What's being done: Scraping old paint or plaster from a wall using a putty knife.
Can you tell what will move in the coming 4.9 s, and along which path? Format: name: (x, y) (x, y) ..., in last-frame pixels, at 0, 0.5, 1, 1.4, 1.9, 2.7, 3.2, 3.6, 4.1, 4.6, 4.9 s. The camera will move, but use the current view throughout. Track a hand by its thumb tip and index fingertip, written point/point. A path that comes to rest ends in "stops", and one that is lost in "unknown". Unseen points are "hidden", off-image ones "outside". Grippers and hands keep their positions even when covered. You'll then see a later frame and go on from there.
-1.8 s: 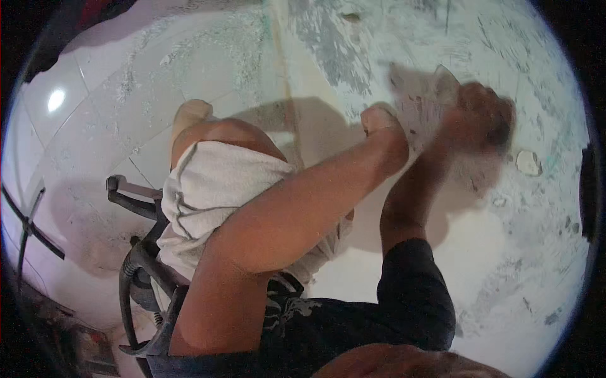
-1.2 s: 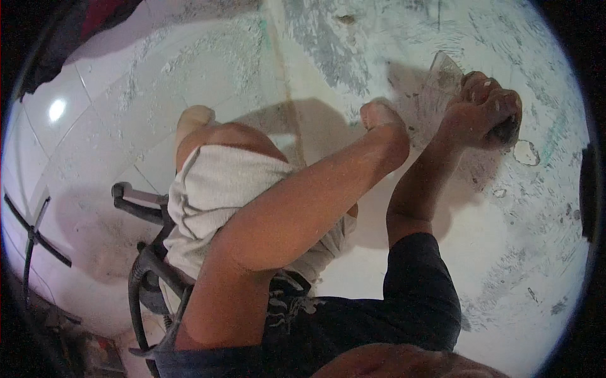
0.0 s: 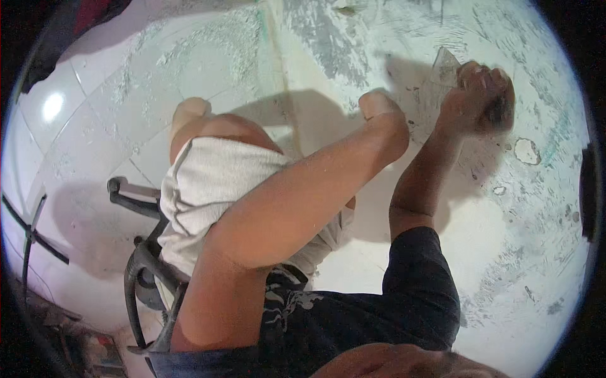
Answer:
metal putty knife with dark handle: (456, 83) (453, 64) (451, 53) (450, 61) (445, 46) (346, 239) (339, 225) (324, 194) (315, 198) (306, 214) (300, 223)
right hand: (464, 49)/(463, 48) (471, 52)/(462, 58) (451, 29)/(445, 28) (448, 33)/(443, 39) (447, 35)/(444, 46) (340, 236)/(337, 228) (346, 219)/(339, 218) (328, 192)/(321, 193) (319, 195)/(313, 192) (309, 208)/(300, 205) (306, 221)/(298, 215)

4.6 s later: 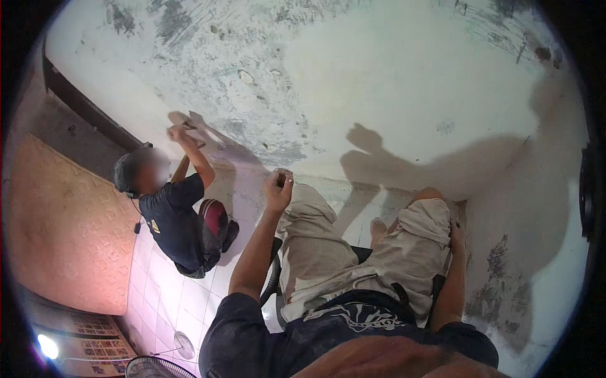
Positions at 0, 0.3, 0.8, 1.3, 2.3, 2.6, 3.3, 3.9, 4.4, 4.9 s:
metal putty knife with dark handle: (456, 225) (461, 237) (468, 265) (466, 291) (540, 319) (547, 315) (553, 299) (469, 189) (323, 137) (256, 141)
left hand: (288, 176)/(289, 177) (306, 171)/(306, 173) (347, 167)/(348, 169) (385, 171)/(384, 173) (381, 168)/(381, 169) (371, 164)/(369, 165) (336, 169)/(335, 170) (355, 174)/(352, 170) (369, 162)/(367, 166) (368, 183)/(372, 174)
right hand: (448, 218)/(448, 224) (458, 230)/(455, 233) (466, 259)/(466, 264) (469, 285)/(463, 293) (546, 304)/(545, 308) (552, 301)/(549, 305) (555, 288)/(553, 296) (462, 182)/(465, 188) (325, 110)/(331, 122) (246, 124)/(262, 125)

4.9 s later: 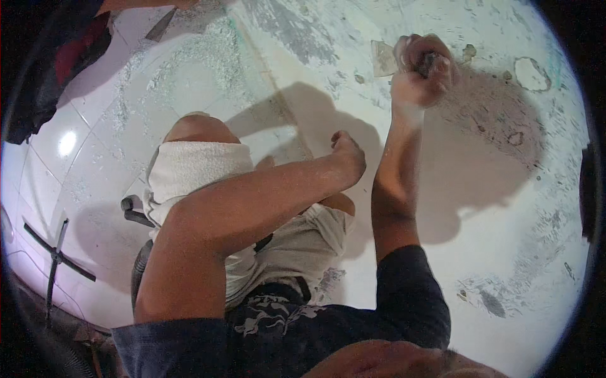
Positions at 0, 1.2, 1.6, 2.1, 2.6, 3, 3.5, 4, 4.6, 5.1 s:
metal putty knife with dark handle: (396, 60) (410, 60) (407, 72) (419, 65) (378, 29) (383, 25) (374, 37) (376, 59) (404, 77) (387, 47)
left hand: (345, 177)/(350, 165) (339, 157)/(345, 142) (348, 159)/(352, 135) (344, 154)/(350, 136) (344, 156)/(348, 142) (340, 161)/(344, 142) (334, 142)/(339, 127) (334, 148)/(340, 131) stops
right hand: (471, 95)/(432, 72) (435, 43)/(408, 50) (453, 108)/(421, 79) (466, 58)/(442, 45) (379, 23)/(375, 21) (369, 28)/(369, 10) (370, 45)/(364, 34) (362, 60)/(367, 58) (417, 108)/(406, 94) (444, 93)/(423, 78)

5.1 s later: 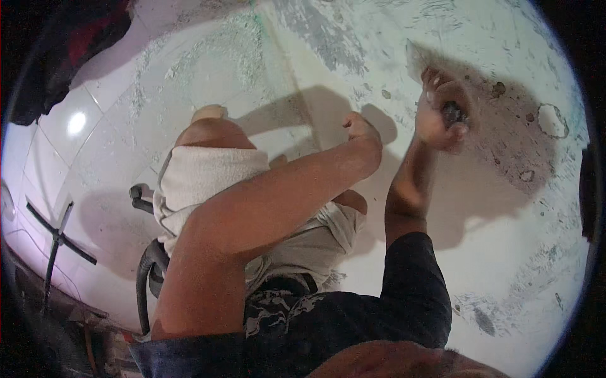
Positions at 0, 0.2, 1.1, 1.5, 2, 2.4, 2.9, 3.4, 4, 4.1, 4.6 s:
metal putty knife with dark handle: (428, 77) (444, 92) (456, 118) (453, 106) (421, 76) (441, 103) (431, 76) (416, 72) (434, 69) (407, 52) (422, 52)
left hand: (355, 162)/(362, 146) (353, 162)/(358, 148) (353, 165)/(356, 150) (363, 174)/(368, 156) (356, 163)/(357, 148) (352, 167)/(355, 152) (355, 161)/(356, 150) (355, 161)/(354, 147) (356, 159)/(355, 147) (353, 155)/(352, 140) (357, 158)/(358, 145)
right hand: (474, 133)/(457, 113) (472, 146)/(461, 117) (453, 158)/(455, 151) (373, 123)/(383, 121) (432, 102)/(431, 91) (445, 177)/(448, 127) (436, 171)/(428, 161) (439, 133)/(433, 143) (451, 121)/(456, 136) (443, 118)/(450, 134) (445, 95)/(456, 106)

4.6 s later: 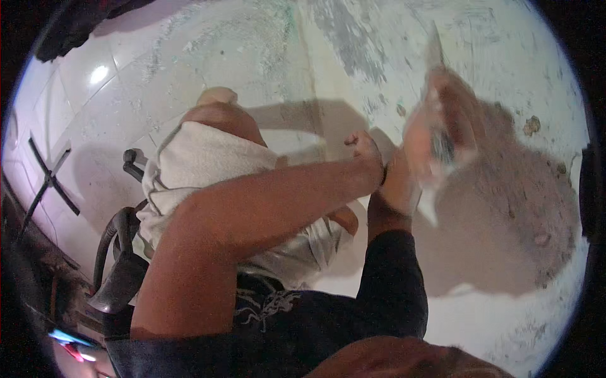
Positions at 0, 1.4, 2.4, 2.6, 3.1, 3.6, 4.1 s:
metal putty knife with dark handle: (437, 68) (430, 73) (361, 219) (322, 233) (319, 240) (319, 235) (339, 231)
left hand: (346, 172)/(350, 159) (355, 170)/(362, 158) (322, 162)/(328, 151) (312, 147)/(314, 136) (304, 162)/(312, 140) (284, 167)/(280, 157) (327, 183)/(324, 167)
right hand: (455, 120)/(466, 134) (435, 129)/(449, 123) (379, 218)/(378, 215) (344, 236)/(339, 232) (345, 253)/(337, 249) (334, 249)/(330, 239) (334, 246)/(338, 239)

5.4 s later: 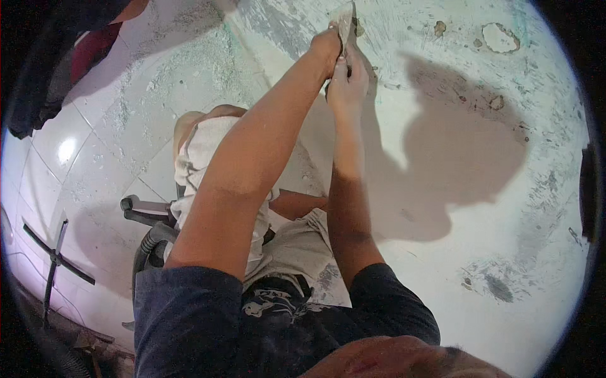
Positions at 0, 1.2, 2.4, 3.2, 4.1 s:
metal putty knife with dark handle: (345, 40) (318, 28) (340, 35) (310, 23) (305, 28)
left hand: (337, 27)/(346, 39) (321, 19)/(329, 35) (333, 22)/(336, 36) (327, 36)/(324, 44) (295, 19)/(302, 31)
right hand: (341, 64)/(346, 48) (322, 58)/(332, 44) (334, 54)/(345, 40) (316, 49)/(320, 33) (301, 48)/(304, 35)

